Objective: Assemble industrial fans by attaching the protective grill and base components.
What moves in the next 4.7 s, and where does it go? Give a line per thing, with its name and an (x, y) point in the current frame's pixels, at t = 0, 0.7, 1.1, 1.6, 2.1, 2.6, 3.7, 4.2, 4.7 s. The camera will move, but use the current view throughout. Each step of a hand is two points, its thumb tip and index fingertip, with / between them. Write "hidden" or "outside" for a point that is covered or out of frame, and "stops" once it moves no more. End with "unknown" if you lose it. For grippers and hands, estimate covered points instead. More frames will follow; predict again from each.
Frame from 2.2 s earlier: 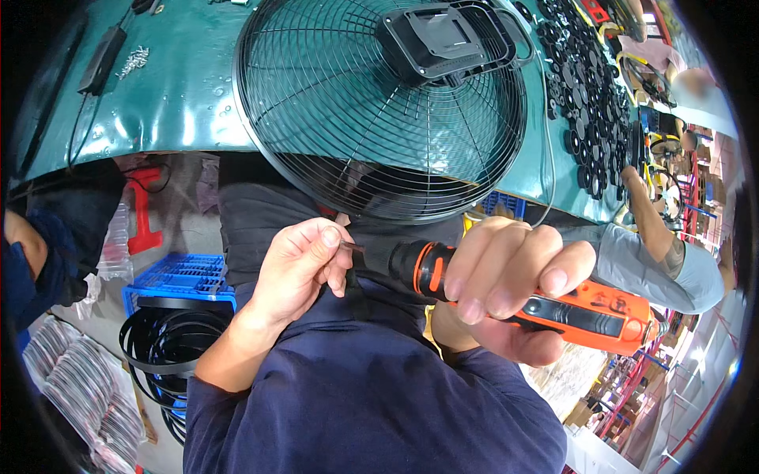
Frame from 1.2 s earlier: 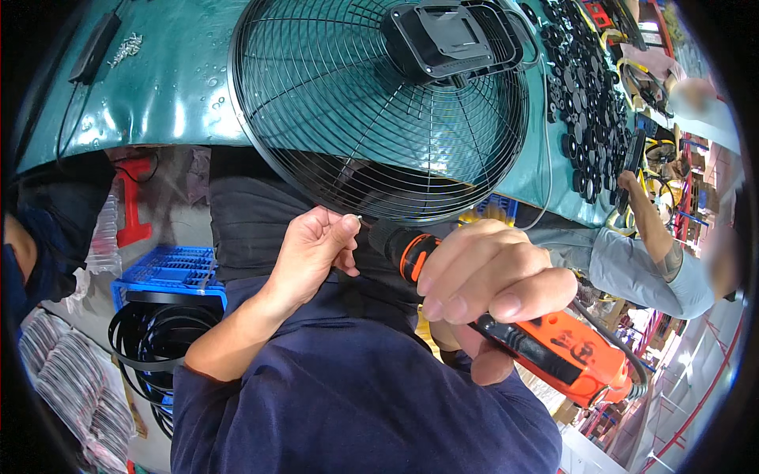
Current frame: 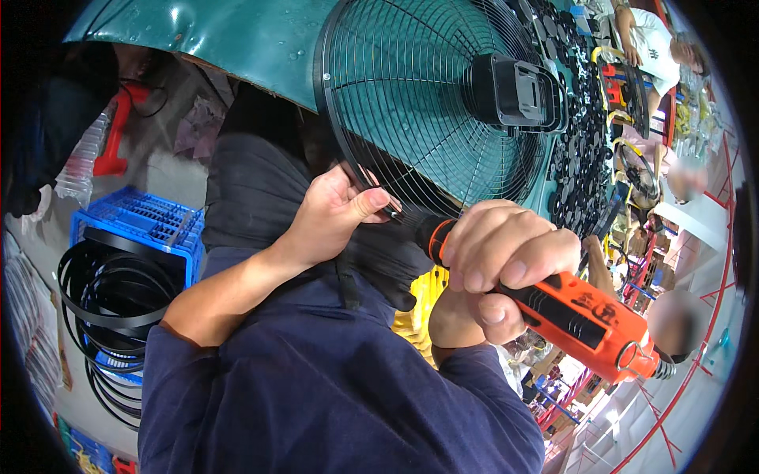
black fan grill with motor housing: (433, 107) (433, 107) (436, 104) (453, 112) (624, 185) (633, 172) (492, 140) (465, 170) (588, 208)
orange electric screwdriver: (528, 288) (522, 293) (529, 284) (559, 311) (523, 306) (518, 279) (521, 181) stops
small silver screw: (393, 216) (397, 213) (398, 212) (388, 210) (580, 214) (607, 203) hidden hidden hidden
left hand: (382, 189)/(388, 177) (384, 189)/(386, 177) (383, 190)/(387, 176) (373, 192)/(379, 182) (571, 214)/(576, 190) (600, 198)/(602, 174) (257, 121)/(271, 129) (315, 174)/(329, 139) (318, 258)/(332, 196)
right hand: (479, 321)/(522, 271) (473, 335)/(510, 303) (504, 322)/(515, 296) (567, 373)/(568, 351) (555, 323)/(557, 306) (553, 284)/(548, 268) (472, 118)/(528, 96) (368, 120)/(464, 64) (501, 169)/(585, 97)

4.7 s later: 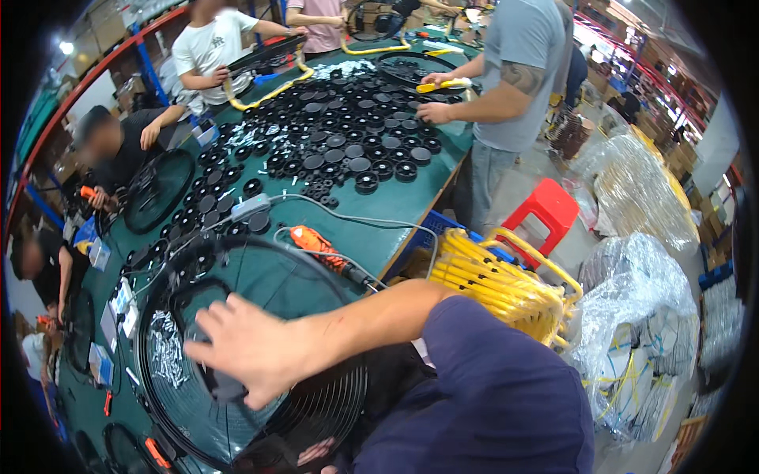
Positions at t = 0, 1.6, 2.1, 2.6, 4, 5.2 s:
black fan grill with motor housing: (251, 353) (327, 144) stops
yellow U-shaped fan stand: hidden hidden hidden hidden (547, 265) (528, 275)
left hand: (325, 456)/(309, 429) (292, 378)/(289, 378) (285, 436)/(285, 434) (354, 450)/(358, 451) (270, 439)/(277, 443) (284, 351)/(283, 357)
right hand: (258, 392)/(201, 346) (317, 213)/(316, 208) (393, 278)/(396, 282) unknown

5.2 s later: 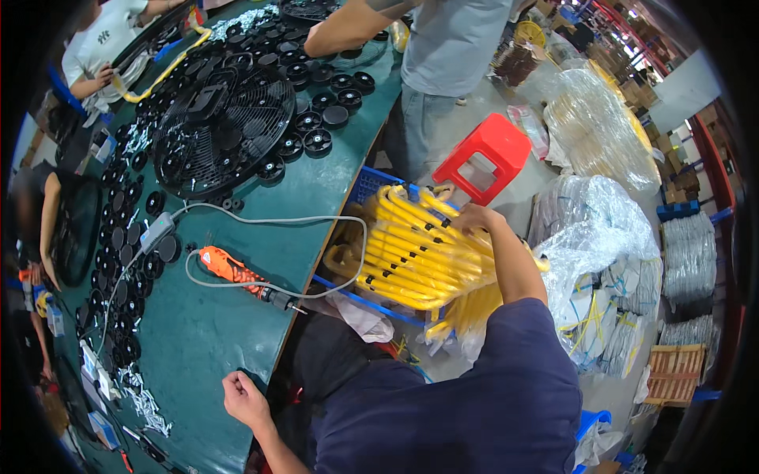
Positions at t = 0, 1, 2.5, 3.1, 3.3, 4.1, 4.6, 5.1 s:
yellow U-shaped fan stand: (480, 231) (450, 273) (267, 402) (184, 456) (168, 419) (184, 385) (180, 392) (191, 371)
left hand: (239, 373)/(240, 377) (252, 369)/(253, 368) (205, 450)/(193, 440) outside outside/(160, 469) outside outside/(211, 473) outside/(211, 470)
right hand: (454, 229)/(462, 228) (433, 250)/(436, 252) (255, 233)/(264, 225) (203, 267)/(200, 258) (197, 269)/(193, 260) (292, 310)/(293, 302) (253, 308)/(247, 296) (271, 317)/(267, 311)

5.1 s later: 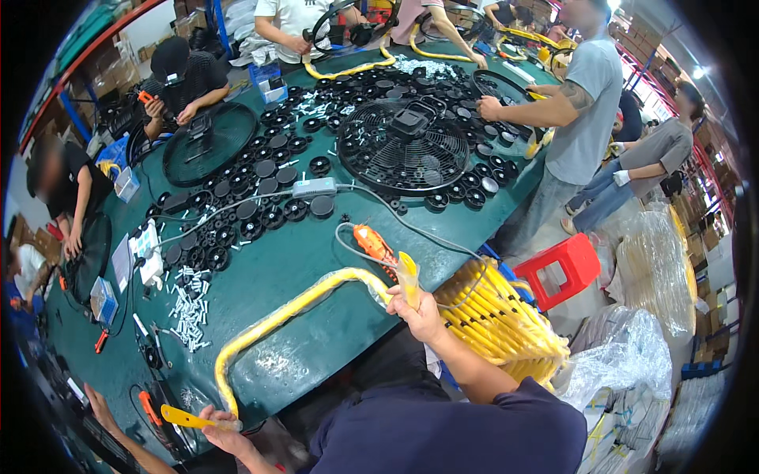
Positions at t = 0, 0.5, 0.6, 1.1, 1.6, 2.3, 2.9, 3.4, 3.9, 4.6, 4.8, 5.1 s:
yellow U-shaped fan stand: (291, 308) (285, 310) (281, 310) (272, 312) (275, 315) (354, 393) (370, 386) (361, 392) (356, 389) (361, 379) (368, 376) (368, 372)
black fan grill with exposed motor: hidden (78, 423) (78, 423) (78, 423) (99, 419) (118, 378) (276, 321) (278, 322) (288, 317) (289, 319) (284, 319) (282, 319)
left hand: (200, 428)/(208, 406) (210, 423)/(220, 400) (212, 424)/(221, 401) (201, 462)/(196, 449) outside (166, 468)/(149, 435) (274, 406)/(267, 386) (257, 446)/(262, 444) (204, 377)/(194, 363) (201, 382)/(208, 371) (215, 390)/(216, 376) (227, 391)/(227, 378)
right hand: (395, 302)/(390, 297) (404, 287)/(400, 282) (400, 283)/(398, 279) (399, 275)/(395, 274) (400, 284)/(399, 285) (453, 323)/(442, 324) (458, 328)/(450, 336) (439, 300)/(433, 310) (414, 282)/(405, 277) (400, 283)/(391, 264) (394, 277)/(387, 265) (384, 272)/(374, 252)

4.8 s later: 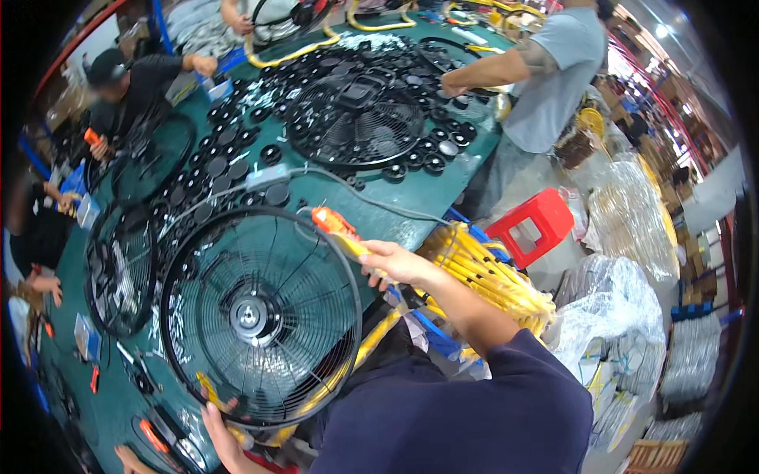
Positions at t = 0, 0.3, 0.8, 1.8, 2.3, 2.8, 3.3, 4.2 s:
yellow U-shaped fan stand: (353, 361) (354, 358) (346, 362) (321, 381) stops
silver bolt: hidden hidden hidden hidden hidden hidden (205, 360) (227, 398)
small black spacer: hidden hidden hidden hidden hidden hidden (211, 323) (225, 394)
left hand: (207, 404)/(206, 390) (218, 403)/(216, 389) (212, 404)/(208, 389) (180, 360)/(171, 356) (173, 364)/(172, 361) (180, 388)/(179, 384) (201, 362)/(196, 356) (231, 398)/(217, 379)
right hand: (360, 257)/(352, 245) (349, 252)/(336, 234) (356, 255)/(347, 237) (348, 237)/(346, 229) (329, 218)/(331, 217) (302, 204)/(306, 200) (244, 344)/(221, 323) (224, 394)/(223, 392)

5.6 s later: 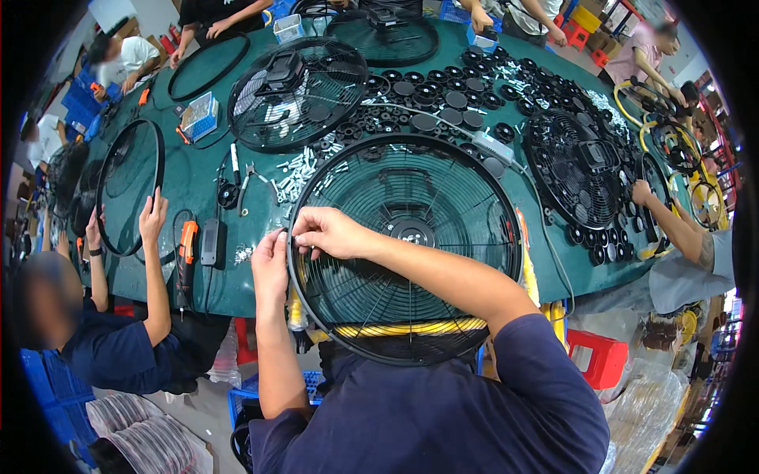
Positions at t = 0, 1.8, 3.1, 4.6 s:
yellow U-shaped fan stand: (409, 328) (409, 328) (408, 328) (383, 330)
black fan grill with exposed motor: (407, 246) (377, 234) (413, 252) (390, 252)
silver bolt: (288, 235) hidden (293, 255) hidden
left hand: (279, 232)/(288, 230) (261, 233)/(265, 231) (298, 299)/(289, 267) (315, 140)/(306, 124)
right hand: (297, 239)/(296, 237) (272, 236)/(266, 229) (304, 261)/(287, 249) (285, 269)/(276, 258)

